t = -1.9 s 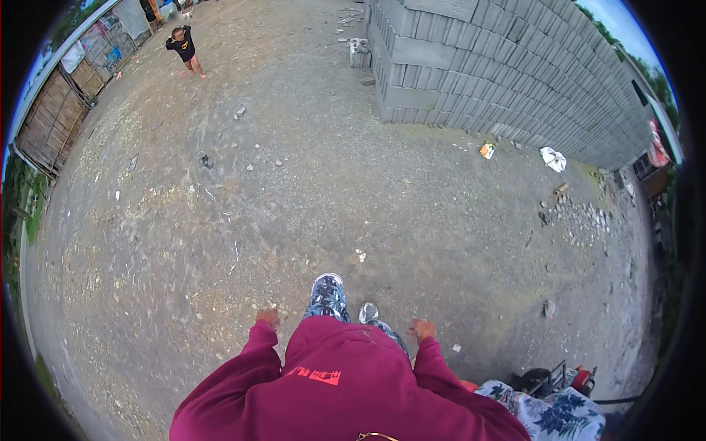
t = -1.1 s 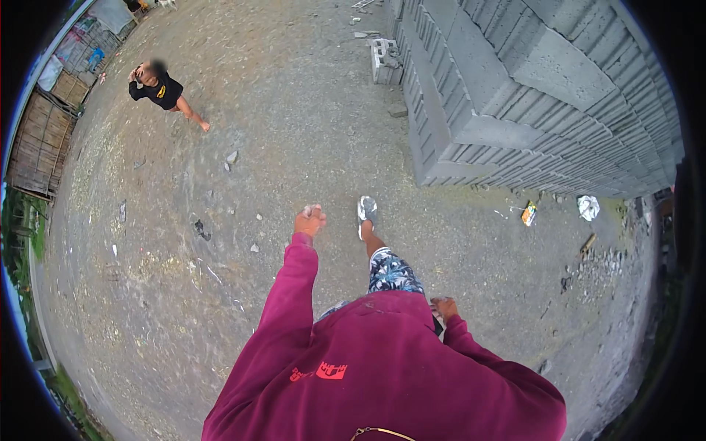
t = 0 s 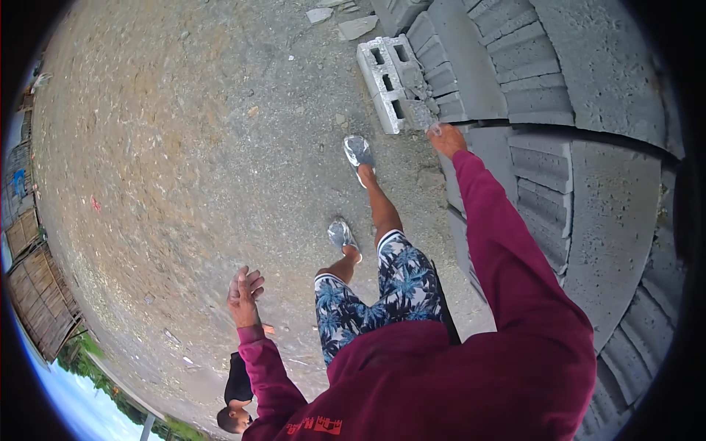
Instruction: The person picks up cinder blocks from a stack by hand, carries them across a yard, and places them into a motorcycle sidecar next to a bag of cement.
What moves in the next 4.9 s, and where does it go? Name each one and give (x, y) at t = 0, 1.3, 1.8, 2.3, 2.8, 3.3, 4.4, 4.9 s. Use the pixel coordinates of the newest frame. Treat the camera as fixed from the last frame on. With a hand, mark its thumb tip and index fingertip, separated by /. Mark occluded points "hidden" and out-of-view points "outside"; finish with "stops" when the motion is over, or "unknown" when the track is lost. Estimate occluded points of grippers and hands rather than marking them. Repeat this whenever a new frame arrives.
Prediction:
rough gray three-hole cinder block: (382, 86) (387, 84) (364, 83) (263, 157) (193, 236) (188, 181) (415, 402) (402, 419)
gray three-hole cinder block: (411, 80) (411, 80) (408, 78) (408, 83) (397, 188) (334, 336) (298, 385) (328, 415)
left hand: (244, 277)/(249, 271) (399, 104)/(393, 95) (364, 103)/(360, 96) (261, 176)/(267, 168) (192, 260)/(190, 246) (184, 221)/(183, 195) (410, 401)/(415, 399) (401, 420)/(404, 418)
right hand: (427, 132)/(435, 129) (424, 112)/(425, 107) (405, 90)/(413, 83) (410, 95)/(416, 86) (394, 208)/(401, 198) (321, 339)/(329, 332) (301, 383)/(296, 381) (333, 417)/(325, 415)

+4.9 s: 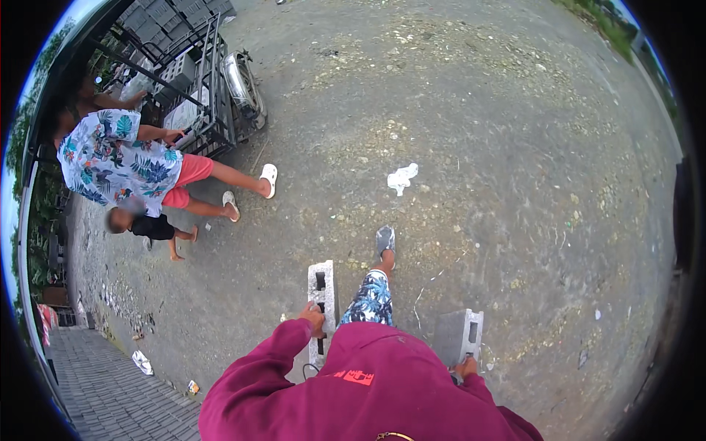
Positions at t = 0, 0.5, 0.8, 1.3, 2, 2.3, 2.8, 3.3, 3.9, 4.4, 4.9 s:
rough gray three-hole cinder block: (321, 312) (325, 193) (320, 133) (313, 83) (305, 51) (299, 45) (283, 26) (268, 17) (226, 5) (194, 34) (206, 47)
gray three-hole cinder block: (461, 348) (472, 183) (439, 95) (375, 19) outside outside (186, 46) (196, 59) stops
left hand: (321, 332)/(317, 321) (324, 202)/(321, 196) (323, 132)/(318, 130) (317, 71)/(313, 74) (308, 33)/(306, 40) (299, 27)/(298, 33) (277, 15)/(277, 20) (262, 5)/(261, 11) outside (192, 22)/(193, 23) (204, 36)/(204, 38)
right hand: (450, 364)/(462, 360) (466, 198)/(474, 199) (439, 105)/(445, 104) (382, 19)/(385, 17) outside outside (190, 39)/(184, 44) (199, 54)/(195, 59) (206, 37)/(205, 40) (194, 26)/(200, 29) (197, 23)/(202, 27)

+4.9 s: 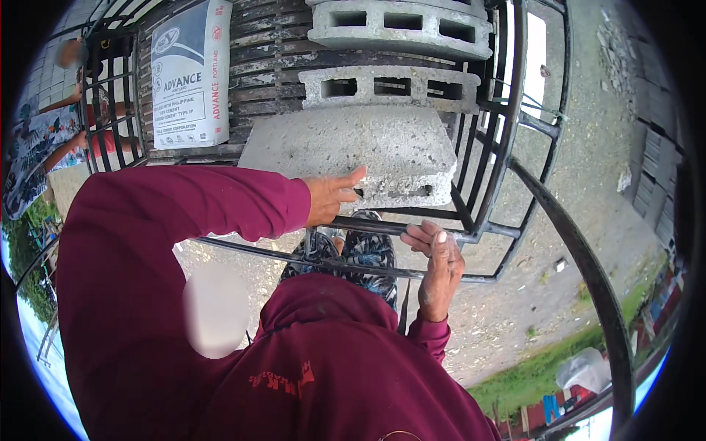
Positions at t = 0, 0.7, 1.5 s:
left hand: (311, 210)/(311, 205) (343, 189)/(342, 187) (324, 98)/(308, 103)
right hand: (447, 233)/(428, 222) (406, 220)/(407, 214) (412, 93)/(435, 100)

